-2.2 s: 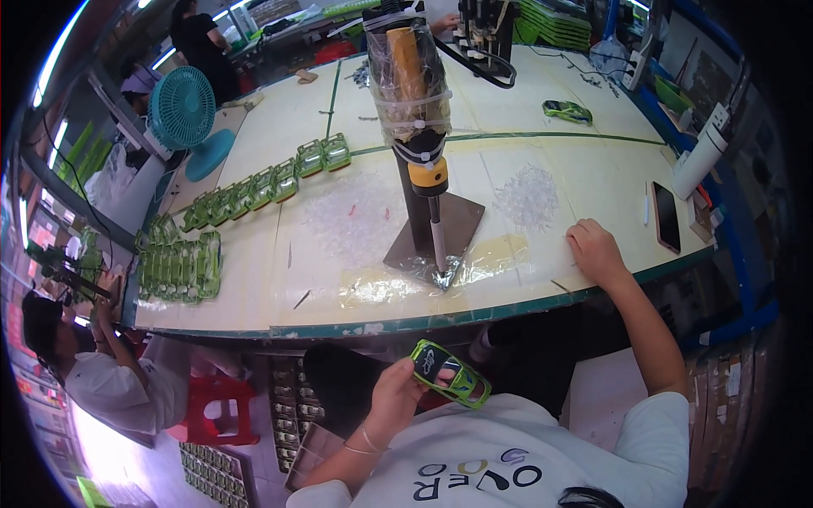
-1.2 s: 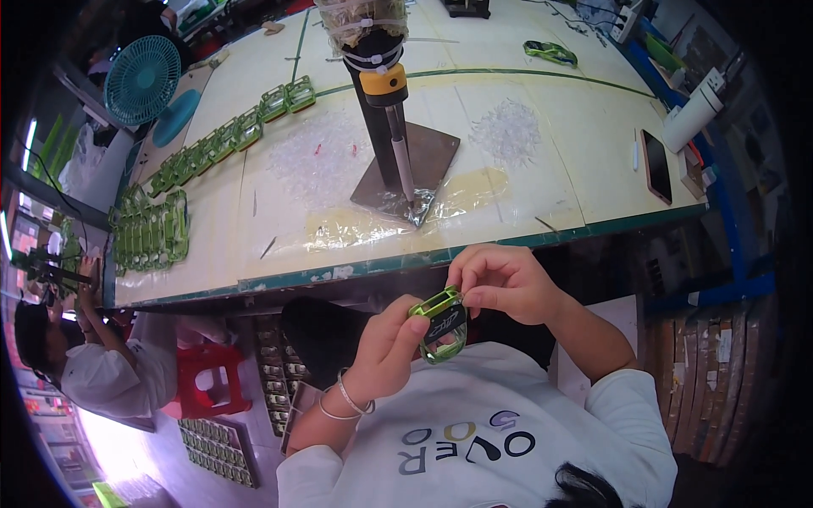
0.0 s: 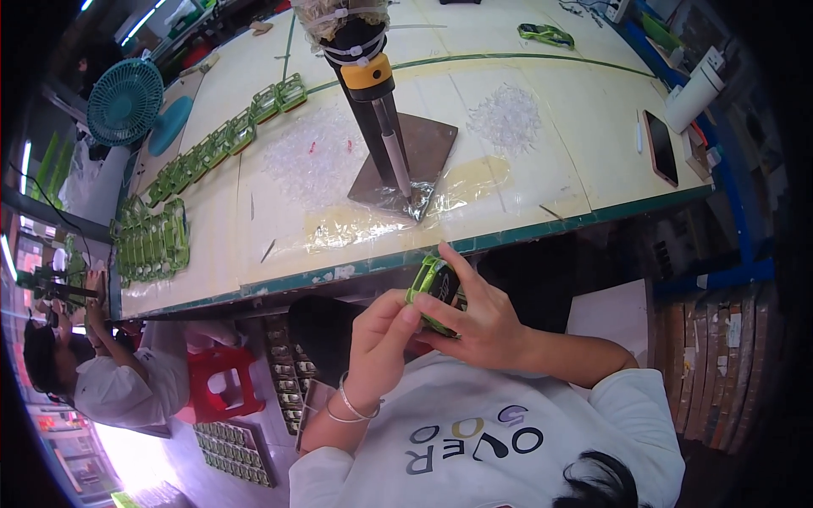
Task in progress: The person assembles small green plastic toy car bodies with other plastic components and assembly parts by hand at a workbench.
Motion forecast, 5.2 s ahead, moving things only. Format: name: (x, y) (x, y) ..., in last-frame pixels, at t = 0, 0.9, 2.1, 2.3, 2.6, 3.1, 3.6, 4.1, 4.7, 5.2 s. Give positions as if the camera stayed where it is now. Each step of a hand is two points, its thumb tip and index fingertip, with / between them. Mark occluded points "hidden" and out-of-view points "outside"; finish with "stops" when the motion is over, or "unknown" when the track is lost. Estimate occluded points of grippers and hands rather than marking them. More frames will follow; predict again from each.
green toy car body: (436, 292) (448, 262) (457, 254) (457, 253) (457, 246) (459, 232) (463, 227) (462, 237) (588, 116) (541, 21)
green toy car body: (177, 234) (177, 234) (177, 234) (177, 234) (177, 234) (177, 234) (177, 234) (177, 234) (177, 234) (210, 221)
left hand: (413, 310)/(427, 303) (442, 306)/(408, 224) (447, 285)/(416, 200) (449, 288)/(416, 203) (449, 290)/(400, 212) (456, 322)/(383, 221) (458, 338)/(383, 223) (457, 338)/(391, 232) (239, 270)/(221, 250) (223, 267)/(218, 255)
right hand: (432, 330)/(413, 300) (465, 235)/(432, 203) (486, 219)/(446, 195) (483, 219)/(445, 191) (476, 200)/(434, 197) (472, 187)/(424, 206) (474, 187)/(427, 205) (472, 194)/(429, 213) (591, 129)/(594, 103) (536, 80)/(545, 61)

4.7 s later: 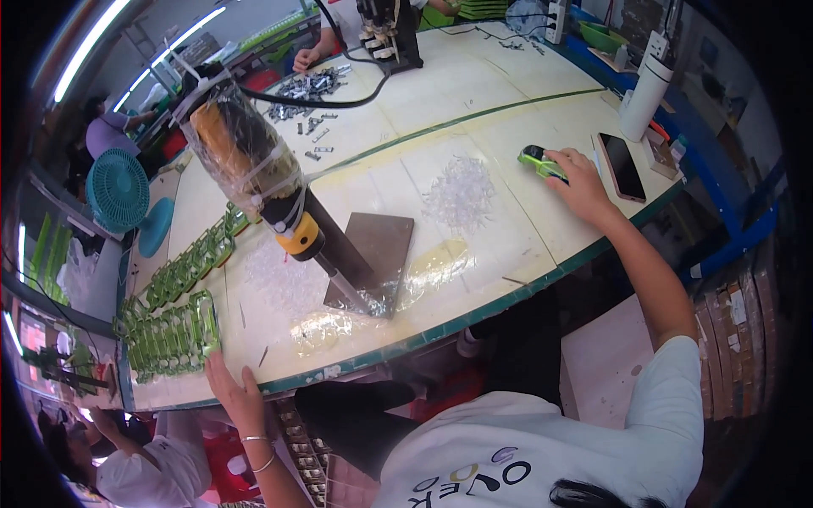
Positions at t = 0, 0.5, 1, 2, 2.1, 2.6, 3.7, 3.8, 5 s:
green toy car body: (544, 165) (484, 73) stops
green toy car body: (207, 325) (209, 329) (207, 348) (398, 420) (403, 418) (407, 397) (409, 388) (410, 388) (416, 395)
left hand: (243, 372)/(223, 356) (228, 368)/(222, 357) (201, 359)/(199, 352) (274, 312)/(274, 309) (277, 316)/(275, 313) (303, 362)/(302, 355) (391, 404)/(386, 382) (391, 404)/(385, 382) (381, 405)/(381, 379)
right hand: (549, 177)/(547, 150) (489, 140)/(494, 117) (468, 372)/(463, 357) (416, 443)/(404, 390) (418, 442)/(405, 390) (423, 426)/(411, 372) (429, 408)/(418, 354) (429, 409)/(418, 354) (431, 411)/(419, 365)

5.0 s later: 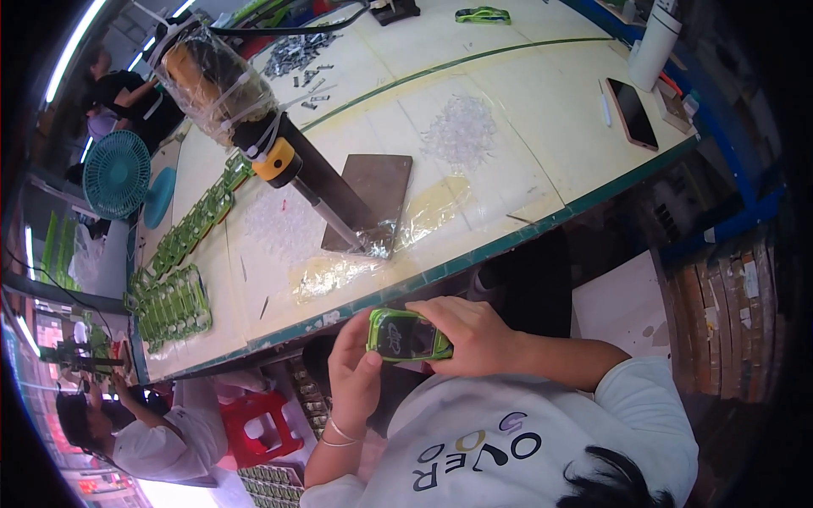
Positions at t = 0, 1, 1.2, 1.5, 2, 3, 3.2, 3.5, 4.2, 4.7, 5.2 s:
green toy car body: (408, 337) (436, 346) (431, 347) (434, 352) (431, 350) (446, 341) (443, 344) (447, 349) (438, 342) stops
left hand: (375, 350)/(376, 322) (378, 341)/(403, 327) (376, 345)/(399, 330) (378, 349)/(405, 336) (385, 342)/(410, 334) (426, 342)/(438, 342) (424, 342)/(436, 342) (427, 347)/(438, 347) (419, 345)/(430, 342) stops
right hand: (431, 358)/(416, 307) (511, 157)/(516, 159) (520, 161)/(524, 162) (520, 162)/(522, 165) (529, 171)/(532, 173) (464, 321)/(468, 318) (460, 320)/(464, 318) (468, 326)/(472, 326) (461, 312)/(460, 308) (465, 316)/(464, 311) (465, 316)/(465, 314)

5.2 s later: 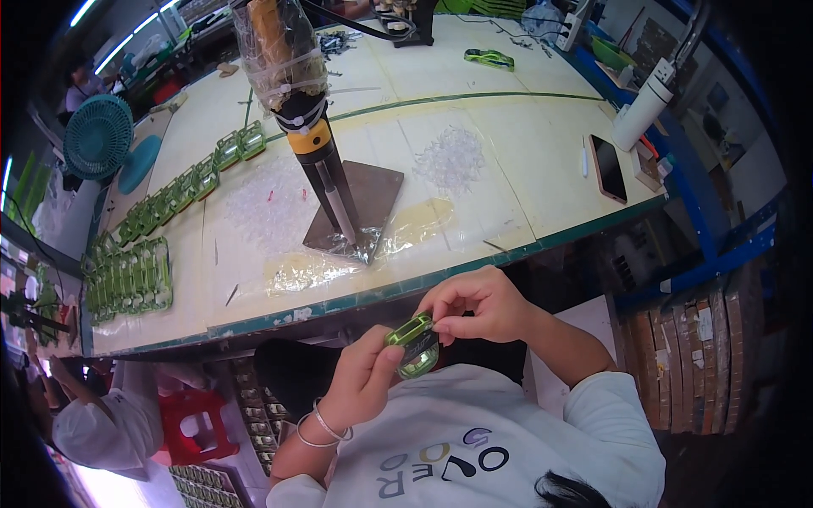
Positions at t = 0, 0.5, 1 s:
right hand: (441, 326)/(441, 324) (440, 333)/(429, 325) (428, 330)/(416, 329)

